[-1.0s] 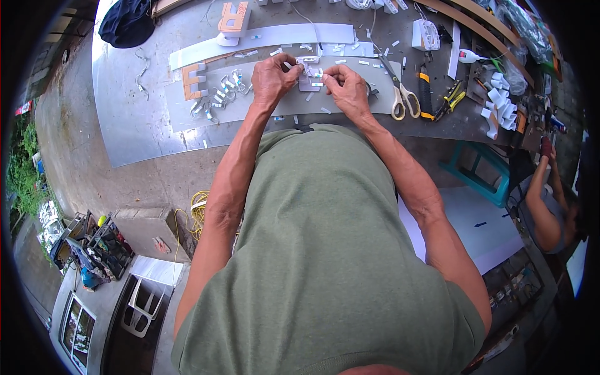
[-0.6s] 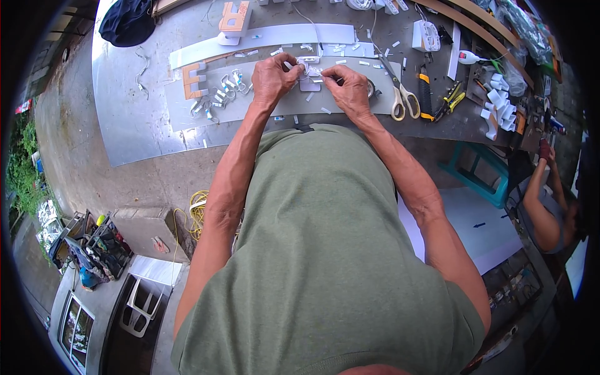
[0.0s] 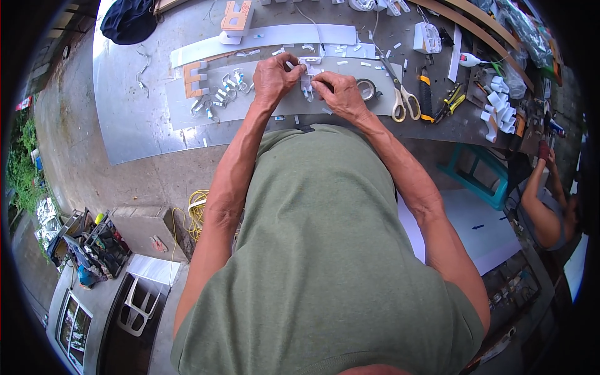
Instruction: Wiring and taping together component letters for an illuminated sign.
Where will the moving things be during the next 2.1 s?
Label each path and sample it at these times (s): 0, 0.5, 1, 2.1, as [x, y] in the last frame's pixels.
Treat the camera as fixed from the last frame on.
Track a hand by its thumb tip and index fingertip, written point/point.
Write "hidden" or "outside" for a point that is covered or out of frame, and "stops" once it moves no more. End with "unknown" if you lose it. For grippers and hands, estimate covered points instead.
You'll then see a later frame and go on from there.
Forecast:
left hand: [304, 67]/[296, 64] [304, 67]/[296, 64] [306, 66]/[301, 69] [307, 73]/[308, 75]
right hand: [317, 86]/[318, 82] [319, 76]/[319, 69] [315, 82]/[316, 77] [308, 77]/[312, 79]

